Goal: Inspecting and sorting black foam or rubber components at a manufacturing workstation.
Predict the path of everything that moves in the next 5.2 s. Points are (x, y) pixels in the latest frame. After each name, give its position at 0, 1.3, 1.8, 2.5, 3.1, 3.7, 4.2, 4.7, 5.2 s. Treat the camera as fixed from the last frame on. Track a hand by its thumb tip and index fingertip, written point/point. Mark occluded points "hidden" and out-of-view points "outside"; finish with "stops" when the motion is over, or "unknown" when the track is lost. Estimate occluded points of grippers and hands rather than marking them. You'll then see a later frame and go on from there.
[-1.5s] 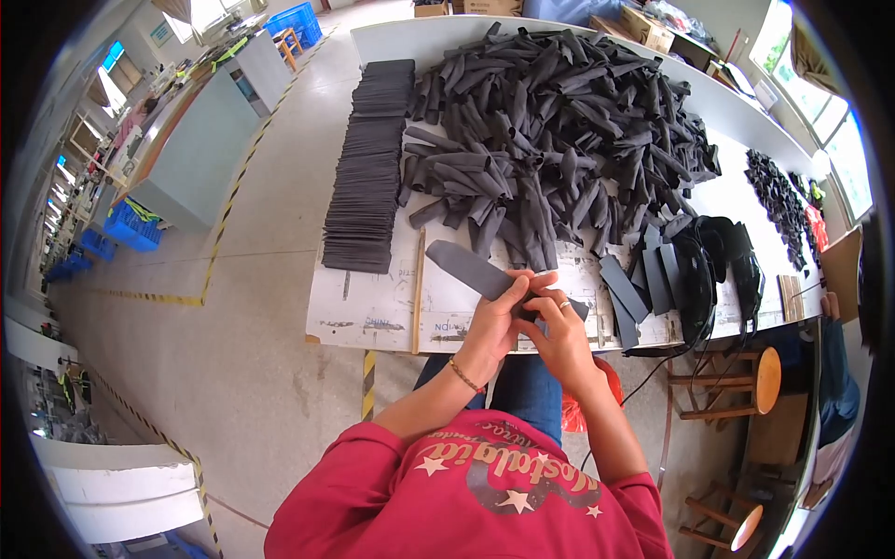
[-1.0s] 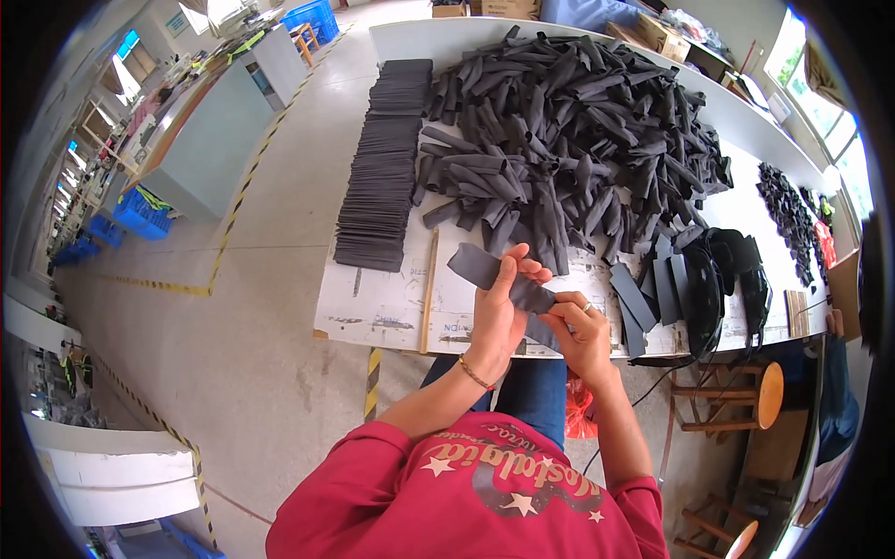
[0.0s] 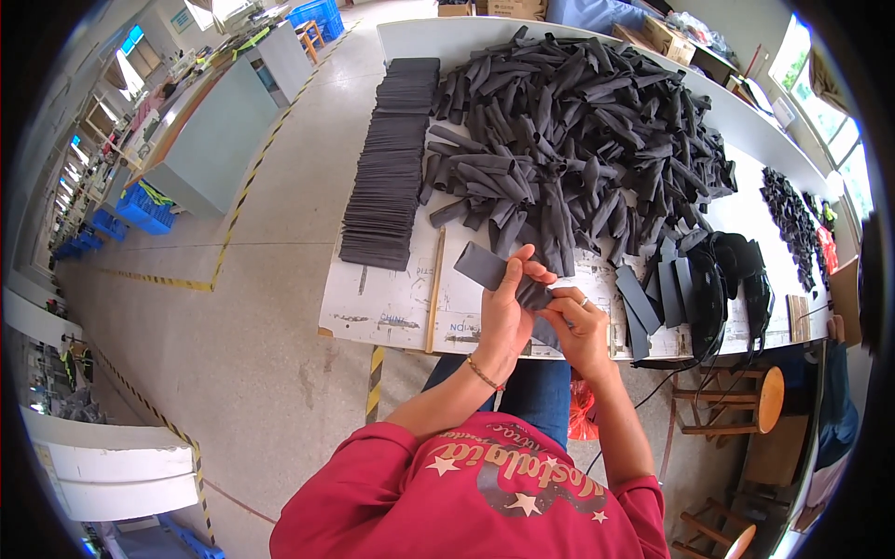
dark gray fabric sleeve: (501, 277) (556, 285) (562, 291) (599, 295) stops
dark gray fabric sleeve: hidden (552, 243) (552, 243) (552, 243) (543, 242) (529, 256) (527, 259) (540, 271) (538, 264)
flat black insert strip: (638, 298) (638, 298) (638, 298) (638, 298) (632, 287) (635, 286) (585, 312) (604, 312) (605, 311)
left hand: (512, 260)/(530, 249) (483, 258)/(496, 258) (488, 259)/(499, 258) (535, 236)/(531, 234) (529, 240)/(525, 241) (524, 254)/(530, 250) (524, 259)/(527, 252) (534, 269)/(538, 261) (535, 266)/(533, 250)
right hand: (545, 313)/(551, 309) (566, 305)/(570, 305) (557, 315)/(569, 301) (593, 324)/(600, 323) (628, 310)/(634, 298) (627, 300)/(643, 291) (572, 333)/(580, 307) (581, 322)/(581, 297) (582, 317)/(585, 291)

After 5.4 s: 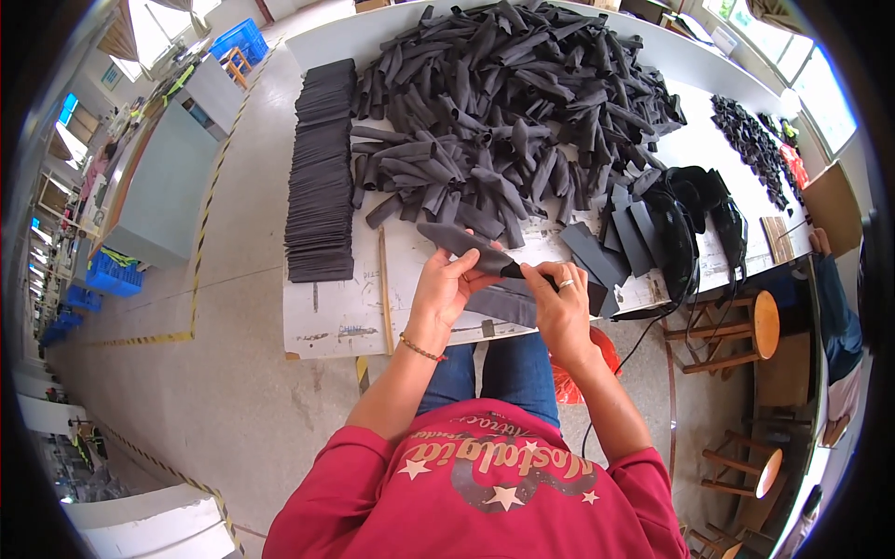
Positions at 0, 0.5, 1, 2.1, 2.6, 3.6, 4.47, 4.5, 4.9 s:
dark gray fabric sleeve: (467, 246) (442, 255) (432, 255) (434, 259) (431, 259) (450, 260) (461, 256) (462, 255) (472, 270)
flat black insert strip: (545, 281) (512, 284) (493, 279) (494, 279) hidden hidden hidden hidden hidden
left hand: (475, 250)/(473, 232) (489, 253)/(481, 226) (477, 247)/(481, 242) (467, 245)/(478, 236) (453, 240)/(468, 226) (427, 242)/(439, 224) (405, 237)/(414, 238) (413, 241)/(421, 243) (455, 261)/(460, 268)
right hand: (538, 291)/(529, 265) (505, 291)/(514, 263) (500, 299)/(508, 278) (500, 293)/(505, 287) (495, 290)/(504, 285) (503, 269)/(509, 269) (511, 285)/(517, 278) (510, 287)/(513, 280) (503, 291)/(505, 271)

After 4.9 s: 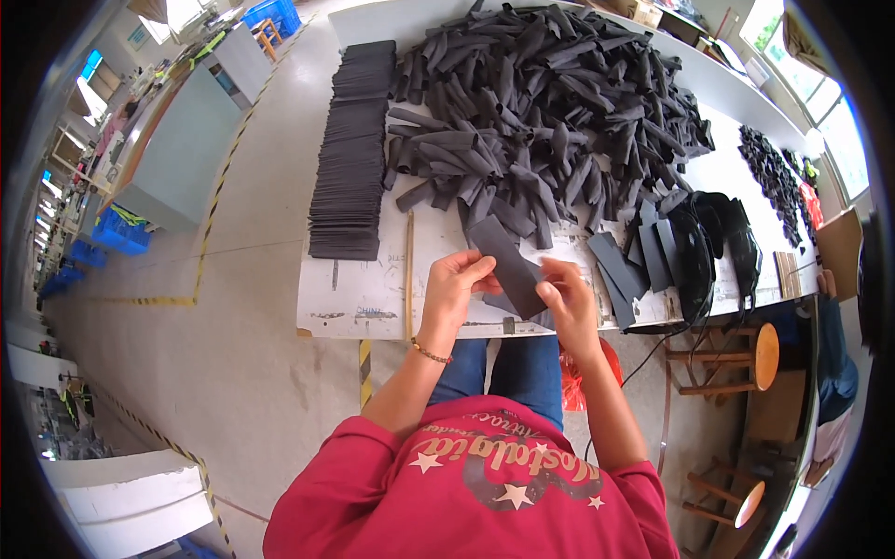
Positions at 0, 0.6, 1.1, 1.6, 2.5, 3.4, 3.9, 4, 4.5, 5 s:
dark gray fabric sleeve: (508, 266) (513, 271) (503, 272) (507, 273) (554, 283) (564, 278) stops
left hand: (488, 254)/(491, 262) (505, 278)/(507, 283) (508, 284)/(509, 292) (514, 295)/(516, 302) (513, 272)/(508, 264) (517, 259)/(517, 259) (513, 245)/(508, 250) (507, 228)/(500, 237) (503, 216)/(493, 224) (508, 235)/(510, 232)
right hand: (533, 290)/(537, 271) (532, 290)/(525, 283) (529, 286)/(523, 279) (532, 283)/(526, 276) (581, 293)/(583, 288) (581, 288)/(578, 288) (580, 290)/(578, 290) (581, 291)/(582, 290) (605, 272)/(612, 262) (617, 269)/(619, 256)

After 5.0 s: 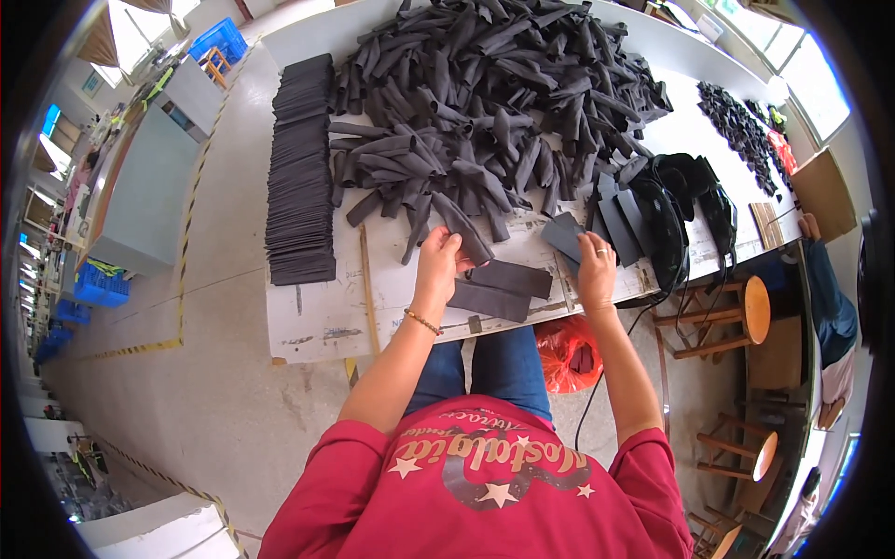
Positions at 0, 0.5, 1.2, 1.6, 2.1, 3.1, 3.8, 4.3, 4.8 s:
dark gray fabric sleeve: (461, 229) (454, 221) (469, 231) (434, 237) (417, 239) (430, 251) (422, 250) (423, 247) (437, 257)
flat black insert strip: (565, 240) (529, 271) (545, 272) (500, 278) (486, 271) hidden hidden hidden hidden
left hand: (461, 232)/(464, 229) (454, 224)/(453, 219) (475, 237)/(467, 226) (484, 241)/(497, 234) (460, 235)/(478, 230) (422, 227)/(444, 217) (426, 230)/(447, 219) (413, 226)/(437, 212) (406, 234)/(424, 219)
right hand: (582, 249)/(583, 235) (524, 289)/(539, 263) (530, 272)/(529, 256) (486, 286)/(499, 261) (483, 289)/(493, 270) (488, 288)/(494, 279) (479, 282)/(487, 274) (472, 271)/(480, 269) (486, 264)/(492, 264)

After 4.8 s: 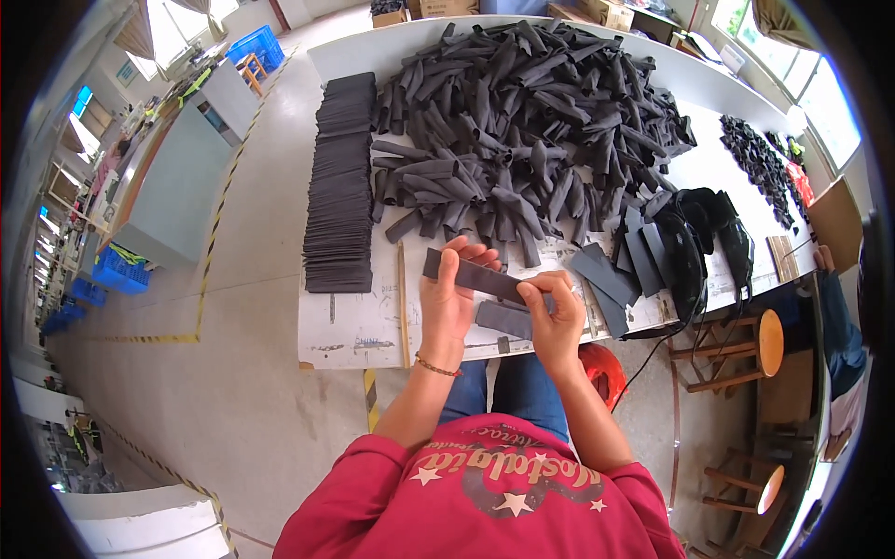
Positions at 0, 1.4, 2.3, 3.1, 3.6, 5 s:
dark gray fabric sleeve: (477, 275) (515, 282) (502, 288) (505, 301) (554, 294) (522, 295)
left hand: (450, 251)/(467, 239) (475, 273)/(472, 262) (461, 269)/(460, 270) (496, 267)/(503, 265) (434, 247)/(431, 242) (444, 262)/(437, 244)
right hand: (523, 285)/(527, 285) (559, 291)/(552, 293) (536, 303)/(531, 306) (526, 306)/(522, 305) (571, 289)/(570, 288) (603, 277)/(609, 255)

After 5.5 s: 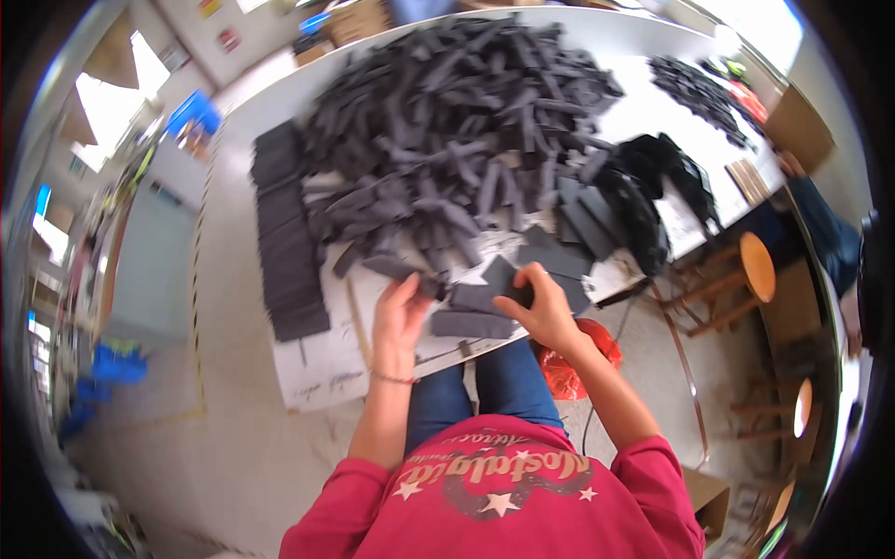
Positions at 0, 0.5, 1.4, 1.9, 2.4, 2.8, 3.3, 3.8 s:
dark gray fabric sleeve: (403, 274) (397, 285) (404, 288) (398, 286) (395, 292) (400, 291) (403, 289) (414, 291)
flat black insert strip: (509, 281) (487, 294) (448, 322) (447, 322) (446, 321) (464, 303) (468, 304) (470, 297)
left hand: (412, 277)/(415, 266) (406, 284)/(412, 275) (413, 298)/(407, 265) (403, 291)/(398, 270) (397, 282)/(403, 276) (396, 277)/(408, 277) (406, 278)/(412, 275) (416, 282)/(422, 276)
right hand: (500, 302)/(522, 282) (479, 318)/(479, 278) (446, 351)/(434, 313) (451, 346)/(443, 307) (454, 341)/(448, 301) (470, 322)/(467, 290) (475, 324)/(473, 299) (477, 306)/(471, 291)

